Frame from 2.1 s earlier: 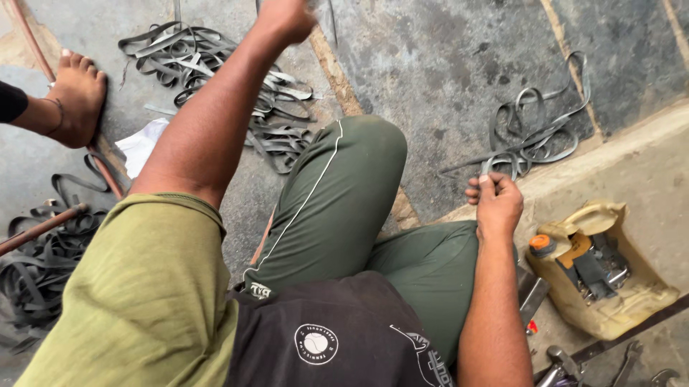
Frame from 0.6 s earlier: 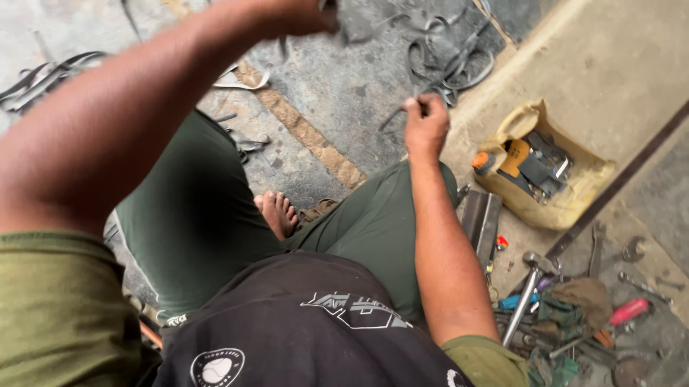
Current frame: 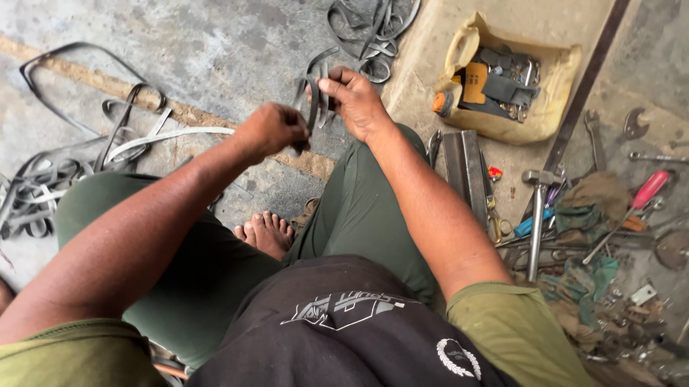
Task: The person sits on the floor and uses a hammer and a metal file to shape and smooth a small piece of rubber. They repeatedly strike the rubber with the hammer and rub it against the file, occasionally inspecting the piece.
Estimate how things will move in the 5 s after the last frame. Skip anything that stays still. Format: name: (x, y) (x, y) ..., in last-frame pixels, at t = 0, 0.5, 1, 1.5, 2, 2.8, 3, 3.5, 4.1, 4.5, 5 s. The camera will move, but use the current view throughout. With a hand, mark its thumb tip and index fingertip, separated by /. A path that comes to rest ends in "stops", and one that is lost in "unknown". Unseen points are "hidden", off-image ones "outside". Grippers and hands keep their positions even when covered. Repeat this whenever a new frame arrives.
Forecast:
long grey rubber strip: (315, 99) (332, 103) (342, 100) (315, 106) (291, 97) (287, 133) (297, 118) (307, 113) (315, 89) (314, 84) (314, 96)
left hand: (306, 133)/(306, 138) (311, 169)/(309, 169) (306, 188)/(304, 189) (298, 82)/(306, 100) (273, 34)/(282, 40) (260, 33)/(265, 40) (292, 88)/(295, 97) (304, 87)/(306, 98) (306, 80)/(305, 84) (309, 78)/(309, 74) (314, 86)/(307, 90)
right hand: (321, 82)/(321, 82) (331, 70)/(329, 68) (349, 59)/(349, 57) (319, 102)/(320, 98) (317, 151)/(311, 145) (319, 97)/(315, 89) (331, 78)/(328, 67) (323, 82)/(318, 72) (321, 77)/(320, 78) (320, 80)/(317, 84) (317, 76)/(316, 70)

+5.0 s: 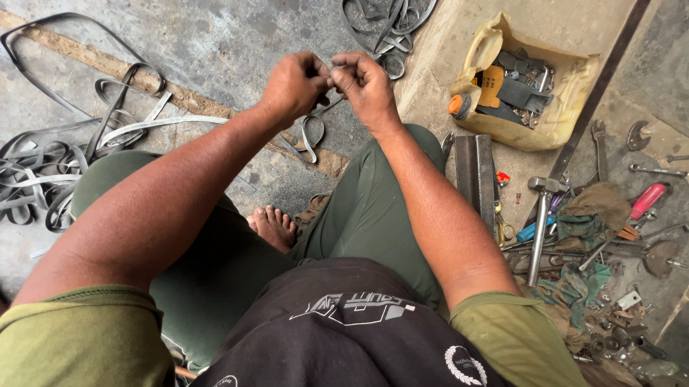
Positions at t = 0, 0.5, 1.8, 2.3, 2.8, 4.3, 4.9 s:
long grey rubber strip: (329, 91) (335, 90) (317, 105) (361, 87) (337, 90) (351, 120) (359, 121)
left hand: (330, 80)/(322, 83) (331, 84)/(328, 89) (324, 87)/(309, 100) (306, 40)/(316, 41) (327, 89)/(328, 99) (347, 134)/(360, 138) (344, 134)/(356, 140)
right hand: (335, 71)/(335, 63) (358, 55)/(340, 83) (320, 79)/(324, 81) (311, 98)/(310, 91) (333, 71)/(334, 73) (383, 112)/(385, 132) (363, 130)/(370, 131)

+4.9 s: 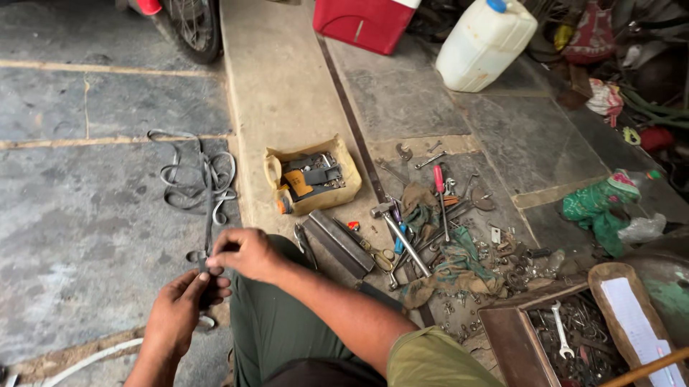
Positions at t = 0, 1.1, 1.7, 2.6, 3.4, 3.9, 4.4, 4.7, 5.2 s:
long grey rubber strip: (207, 258) (208, 257) (220, 274) (255, 286) (238, 281) (240, 283) (231, 287) (235, 284) (232, 279)
grey file block with wooden core: (379, 296) (379, 296) (379, 296) (379, 296) (372, 291) (309, 255) (266, 275) stops
left hand: (203, 275)/(218, 273) (201, 273)/(215, 272) (213, 272)/(226, 274) (255, 291)/(259, 300) (236, 291)/(239, 297) (238, 291)/(242, 292) (237, 289)/(239, 257) (240, 291)/(243, 267) (232, 286)/(232, 278)
right hand: (210, 261)/(217, 258) (226, 231)/(216, 244) (208, 261)/(219, 259) (258, 265)/(271, 273) (371, 305)/(376, 283) (323, 241)/(293, 240) (282, 260)/(263, 265) (281, 265)/(262, 271) (271, 270)/(265, 250)

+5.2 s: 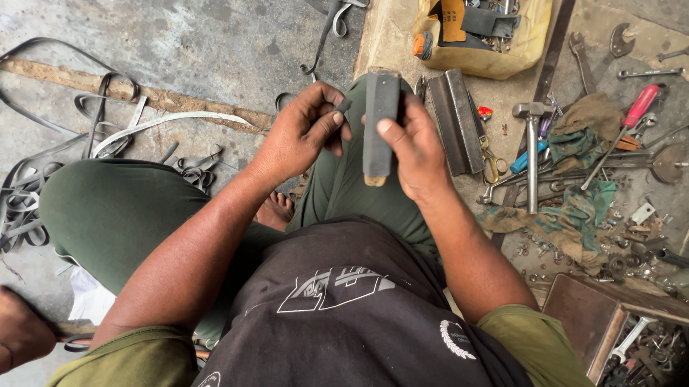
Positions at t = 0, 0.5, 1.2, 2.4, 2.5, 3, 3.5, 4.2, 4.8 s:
long grey rubber strip: (342, 108) (355, 130) (330, 120) (341, 122) (334, 128) (347, 131) (355, 132) (330, 124) (355, 132)
grey file block with wooden core: (380, 126) (387, 97) (352, 157) (361, 147) (352, 153) (367, 121) (385, 91) (352, 161) (390, 89)
left hand: (340, 115)/(342, 106) (353, 139)/(358, 127) (335, 124)/(341, 116) (335, 132)/(339, 123) (338, 133)/(342, 125) (345, 139)/(352, 128) (350, 140)/(362, 128) (333, 127)/(337, 119) (352, 137)/(356, 130)
right hand: (388, 119)/(388, 91) (384, 66)/(415, 27) (375, 108)/(397, 69) (382, 111)/(407, 75) (376, 116)/(397, 82) (368, 102)/(392, 58) (391, 69)/(419, 31) (368, 116)/(388, 79) (389, 68)/(422, 32)

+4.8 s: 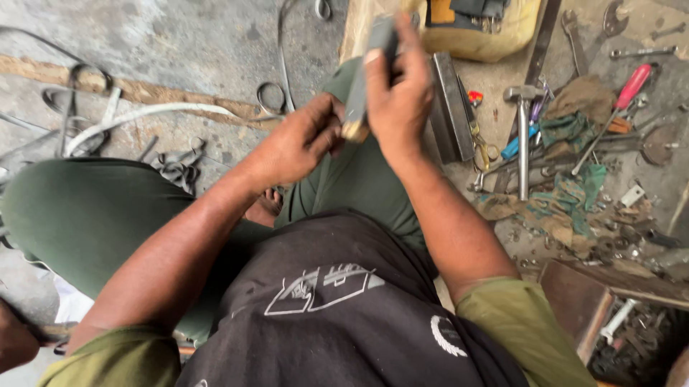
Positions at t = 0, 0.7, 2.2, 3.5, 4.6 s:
long grey rubber strip: (338, 124) (318, 115) (321, 102) (322, 117) (333, 111)
grey file block with wooden core: (369, 78) (339, 158) (366, 110) (341, 133) (382, 89)
left hand: (335, 129)/(340, 121) (320, 126)/(330, 112) (314, 107)/(318, 105) (323, 127)/(328, 112) (324, 126)/(337, 108)
right hand: (372, 54)/(406, 14) (358, 104)/(382, 60) (358, 107)/(394, 41) (338, 110)/(363, 60) (378, 78)/(415, 33)

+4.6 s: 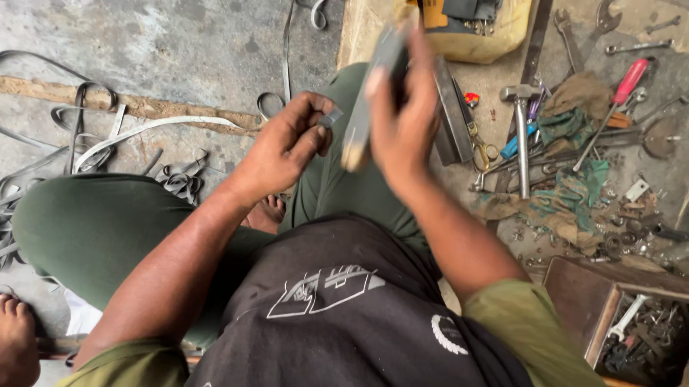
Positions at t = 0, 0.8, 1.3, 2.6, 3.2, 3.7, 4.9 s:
long grey rubber strip: (329, 117) (336, 126) (326, 114) (323, 119) (299, 98) (322, 126) (347, 137)
grey file block with wooden core: (376, 95) (383, 78) (370, 99) (415, 69) (421, 125) stops
small red and yellow glue tube: (472, 98) (472, 98) (472, 98) (472, 98) (472, 98) (471, 97) (358, 126)
left hand: (321, 132)/(333, 115) (330, 139)/(338, 124) (320, 125)/(324, 113) (310, 134)/(322, 117) (298, 107)/(297, 100) (320, 130)/(317, 131) (341, 145)/(344, 150)
right hand: (371, 84)/(405, 39) (381, 76)/(415, 34) (370, 84)/(408, 38) (409, 56)/(445, 19) (430, 111)/(442, 114) (472, 101)/(471, 83) (362, 131)/(358, 123)

